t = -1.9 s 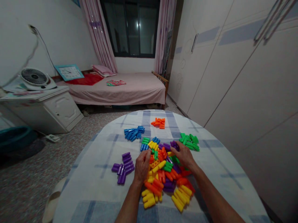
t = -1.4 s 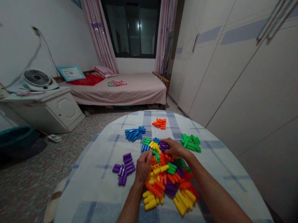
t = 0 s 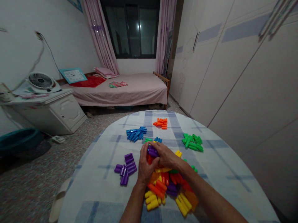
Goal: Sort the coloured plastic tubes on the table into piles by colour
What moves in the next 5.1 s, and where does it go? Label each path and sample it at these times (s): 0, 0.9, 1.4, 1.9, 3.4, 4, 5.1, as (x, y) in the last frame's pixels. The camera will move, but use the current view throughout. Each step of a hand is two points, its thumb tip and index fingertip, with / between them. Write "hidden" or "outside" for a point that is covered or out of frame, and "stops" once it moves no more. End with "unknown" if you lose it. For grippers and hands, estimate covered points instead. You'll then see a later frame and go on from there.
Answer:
bunch of purple tubes: (153, 151) (159, 156) (159, 151) (144, 144) (119, 160) stops
bunch of orange tubes: hidden (169, 158) (169, 158) (169, 158) (169, 158) (164, 158) (150, 160)
left hand: (157, 157)/(148, 143) (162, 165)/(158, 144) (156, 156)/(159, 146) (149, 145)/(144, 137) (148, 152)/(150, 151) (146, 151)/(150, 152) (143, 150)/(145, 147)
right hand: (156, 160)/(148, 143) (190, 151)/(186, 149) (190, 152)/(186, 149) (189, 151)/(185, 149) (189, 152)/(185, 149) (170, 163)/(162, 151) (152, 163)/(148, 157)

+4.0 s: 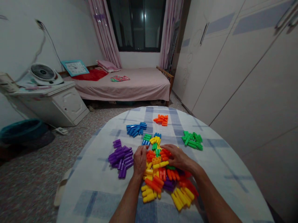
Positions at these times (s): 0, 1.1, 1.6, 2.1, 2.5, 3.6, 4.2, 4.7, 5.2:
bunch of orange tubes: (162, 154) (149, 156) (156, 147) (172, 118) (166, 119) stops
left hand: (145, 146)/(149, 148) (142, 145)/(145, 142) (142, 145)/(146, 143) (143, 145)/(147, 145) stops
right hand: (168, 159)/(161, 147) (151, 159)/(146, 152) (157, 149)/(158, 147) (169, 119)/(171, 119) (164, 119)/(167, 116) (176, 171)/(171, 162) (183, 184)/(182, 164) (181, 179)/(177, 168) (190, 171)/(189, 164)

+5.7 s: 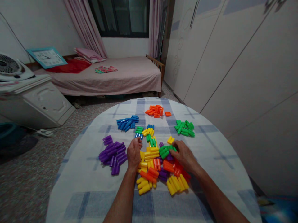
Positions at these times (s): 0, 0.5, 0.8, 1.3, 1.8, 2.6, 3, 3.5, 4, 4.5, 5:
bunch of green tubes: (168, 149) (181, 138) (189, 134) (165, 132) (183, 122) (184, 130) stops
orange tube block: (180, 154) (183, 150) (189, 145) (161, 142) (148, 144) (146, 144) stops
small green tube block: hidden hidden hidden hidden (168, 126) (158, 128) (160, 129) (187, 123) stops
left hand: (136, 138)/(141, 139) (136, 139)/(141, 139) (137, 139)/(141, 139) (147, 142)/(147, 138) (147, 142)/(147, 141) (143, 141)/(142, 137) (142, 141)/(142, 137) (140, 140)/(141, 137) (140, 141)/(141, 137) (142, 143)/(144, 140) (166, 173)/(168, 166)
right hand: (172, 150)/(172, 148) (182, 140)/(183, 139) (189, 134)/(191, 134) (167, 133)/(168, 132) (173, 126)/(175, 126) (183, 132)/(179, 129) (162, 132)/(158, 128) (186, 127)/(186, 123) (169, 133)/(166, 131) (175, 135)/(171, 135) (174, 136)/(170, 135)

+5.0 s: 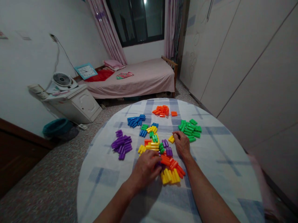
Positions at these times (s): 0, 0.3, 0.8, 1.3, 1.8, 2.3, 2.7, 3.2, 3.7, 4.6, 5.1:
small bunch of purple tubes: (167, 147) (167, 147) (167, 147) (167, 138) (171, 145) (171, 145) (174, 148) (173, 147) (178, 155) (109, 137) (106, 142)
left hand: (159, 164)/(162, 159) (163, 169)/(165, 166) (157, 160)/(160, 151) (168, 139)/(167, 138) (169, 143)/(169, 141) (171, 148)/(170, 144) (172, 147)/(175, 146) (172, 144)/(173, 144) (178, 150)/(180, 149) (115, 137)/(115, 133) (111, 140)/(110, 134)
right hand: (175, 134)/(172, 134) (175, 134)/(172, 134) (175, 134)/(172, 134) (175, 134)/(172, 134) (175, 134)/(172, 134) (175, 135)/(172, 134) (175, 135)/(172, 134) (175, 134)/(172, 134) (183, 129)/(176, 132) stops

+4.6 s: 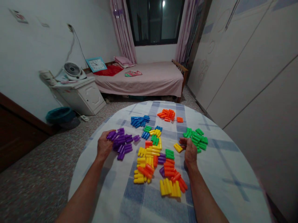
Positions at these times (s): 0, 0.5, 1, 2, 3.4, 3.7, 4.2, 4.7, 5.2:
small bunch of purple tubes: (111, 135) (108, 139) stops
small purple tube block: (136, 138) (141, 141) (141, 141) (114, 135) hidden hidden hidden hidden hidden
yellow tube blocks: (153, 151) (153, 151) (153, 151) (153, 151) (165, 152) (164, 151) (163, 146) (163, 142) (164, 142)
left hand: (117, 136)/(117, 131) (113, 138)/(112, 131) (141, 142)/(143, 138) (117, 134)/(115, 131) (164, 156)/(163, 153) (164, 161)/(162, 159) (166, 161)/(165, 160) (165, 158)/(167, 157) (162, 158)/(163, 158)
right hand: (189, 139)/(180, 140) (187, 138)/(180, 140) (185, 139)/(179, 140) (184, 138)/(178, 140) (181, 139)/(177, 140) stops

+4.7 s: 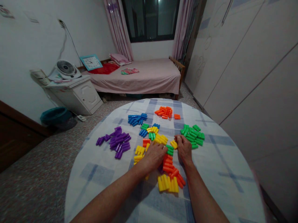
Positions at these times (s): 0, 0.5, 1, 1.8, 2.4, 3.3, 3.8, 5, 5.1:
purple tube blocks: hidden hidden (165, 167) (106, 149) (110, 146) (103, 157) stops
left hand: (163, 154)/(165, 153) (160, 155)/(161, 155) (168, 171)/(163, 166) (109, 148)/(107, 145) (114, 143)/(113, 138) (150, 144)/(152, 140) (148, 130)/(150, 126) (146, 129)/(150, 131) (145, 129)/(151, 131)
right hand: (179, 136)/(174, 137) (178, 136)/(174, 137) (178, 137)/(174, 137) (178, 137)/(174, 137) (178, 137)/(174, 137) (178, 137)/(174, 137) (178, 137)/(174, 137) (168, 149)/(167, 142) (167, 150)/(167, 144)

